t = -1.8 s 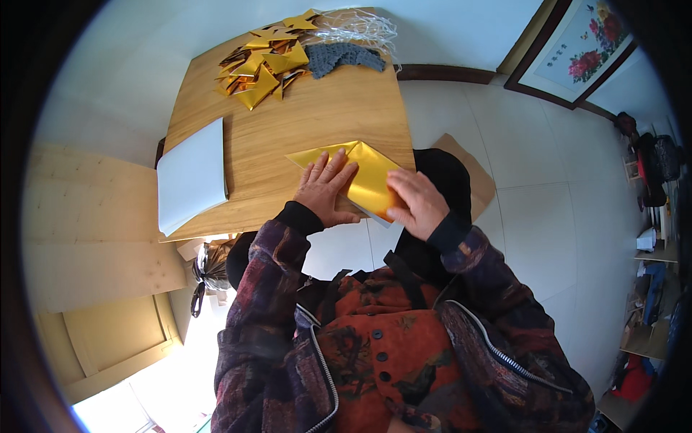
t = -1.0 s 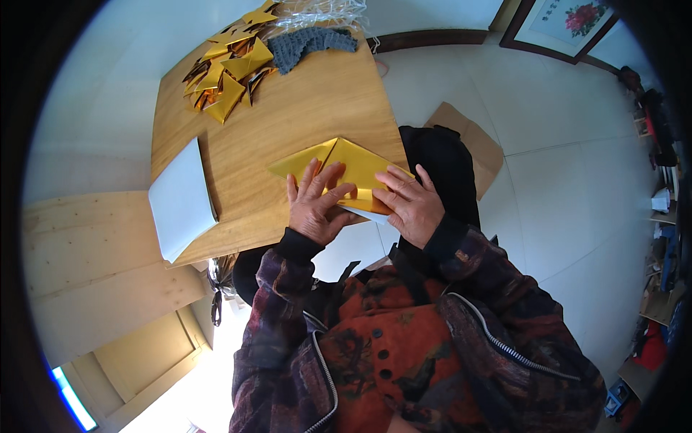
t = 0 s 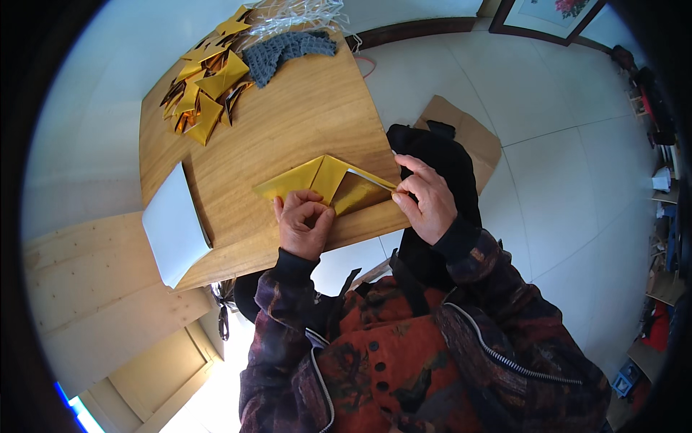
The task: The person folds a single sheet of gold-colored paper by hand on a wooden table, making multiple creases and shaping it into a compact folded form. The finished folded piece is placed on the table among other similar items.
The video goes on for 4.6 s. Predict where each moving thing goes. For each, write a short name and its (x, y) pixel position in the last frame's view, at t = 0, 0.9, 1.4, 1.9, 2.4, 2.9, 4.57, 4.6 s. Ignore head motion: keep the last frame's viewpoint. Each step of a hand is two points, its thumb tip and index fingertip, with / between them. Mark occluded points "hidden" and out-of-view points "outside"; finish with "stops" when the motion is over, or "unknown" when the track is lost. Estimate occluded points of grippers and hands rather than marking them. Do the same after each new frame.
right hand: (397, 197)/(405, 194) (393, 189)/(404, 187) (393, 189)/(402, 185) (350, 252)/(346, 207) (350, 253)/(346, 205) (353, 252)/(350, 202) unknown

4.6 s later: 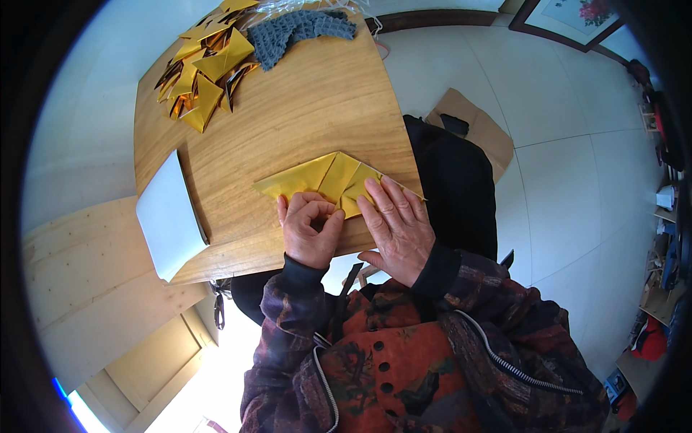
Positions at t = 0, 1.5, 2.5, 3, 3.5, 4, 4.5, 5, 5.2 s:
left hand: (340, 215)/(334, 220) (341, 212)/(331, 223) (337, 239)/(338, 206) (332, 251)/(340, 206) (333, 246)/(343, 203) (336, 246)/(346, 204) (336, 246)/(344, 203) (322, 205)/(321, 181) (307, 169)/(305, 151)

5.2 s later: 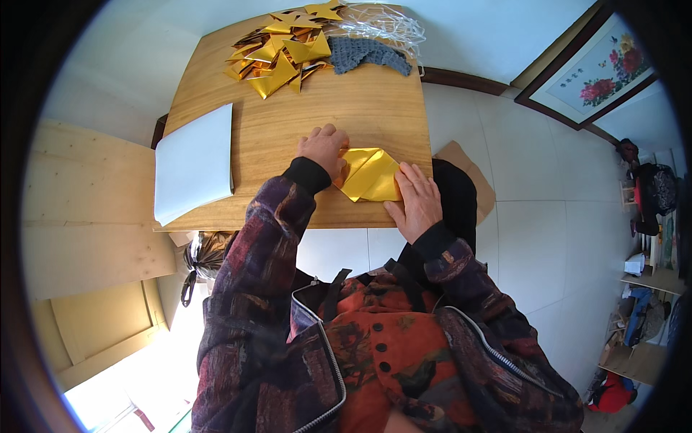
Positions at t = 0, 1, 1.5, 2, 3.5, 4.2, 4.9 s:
gold foil paper sheet: (364, 174) (354, 198) (349, 198) (357, 197) (356, 194) stops
left hand: (341, 161)/(344, 146) (329, 223)/(334, 210) (329, 229)/(341, 209) (327, 220)/(340, 207) (331, 185)/(337, 175) stops
right hand: (388, 204)/(399, 172) (378, 224)/(374, 187) (347, 227)/(346, 181) (384, 230)/(382, 192) (386, 245)/(380, 198) (368, 247)/(365, 193) (369, 250)/(364, 192)

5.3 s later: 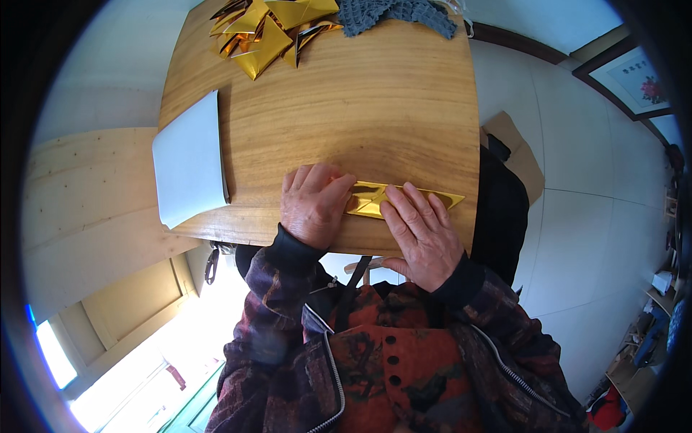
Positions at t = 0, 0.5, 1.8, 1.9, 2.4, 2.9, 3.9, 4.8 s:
gold foil paper sheet: (373, 200) (373, 200) (380, 179) (381, 178) (376, 179) stops
left hand: (345, 195)/(352, 180) (345, 195)/(351, 180) (361, 191)/(359, 179) (363, 190)/(361, 180) (385, 221)/(360, 167) (389, 239)/(379, 177) (384, 237)/(377, 178) (397, 226)/(374, 174)

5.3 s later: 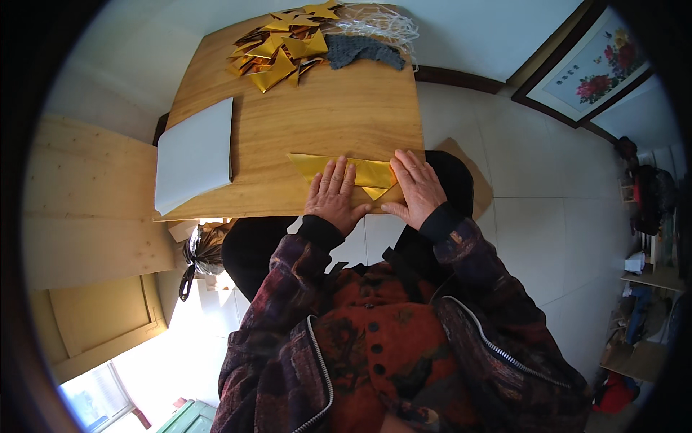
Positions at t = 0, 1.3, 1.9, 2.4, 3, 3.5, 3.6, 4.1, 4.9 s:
gold foil paper sheet: (361, 175) (348, 174) (343, 166) stops
left hand: (368, 207)/(350, 165) (353, 202)/(358, 179) (345, 201)/(359, 176) (343, 197)/(353, 165) (339, 200)/(356, 173) (339, 199)/(355, 174) (340, 200)/(355, 174) (345, 197)/(358, 172) (339, 194)/(357, 172)
right hand: (386, 209)/(396, 162) (389, 219)/(375, 205) (369, 179)/(372, 181) (366, 174)/(374, 176) (363, 175)/(373, 175) (359, 205)/(360, 178) (358, 226)/(352, 185) (361, 228)/(349, 192) (387, 194)/(389, 192)

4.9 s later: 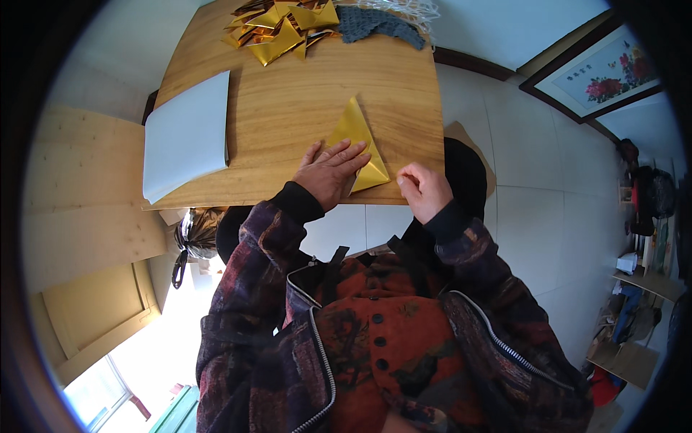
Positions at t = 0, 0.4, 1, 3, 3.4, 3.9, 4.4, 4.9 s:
gold foil paper sheet: (355, 149) (354, 150) (353, 149) (351, 146) (347, 145) (362, 174) (340, 200) (331, 199)
left hand: (346, 179)/(366, 156) (344, 176)/(366, 155) (352, 182)/(367, 156) (354, 164)/(361, 147) (349, 153)/(342, 110) (356, 193)/(355, 158) (346, 210)/(346, 171) (335, 197)/(346, 182)
right hand: (399, 182)/(401, 180) (387, 172)/(390, 179) (366, 225)/(362, 177) (368, 217)/(362, 210) (365, 218)/(361, 215) (375, 207)/(368, 212) (373, 231)/(372, 237) (358, 227)/(358, 231)

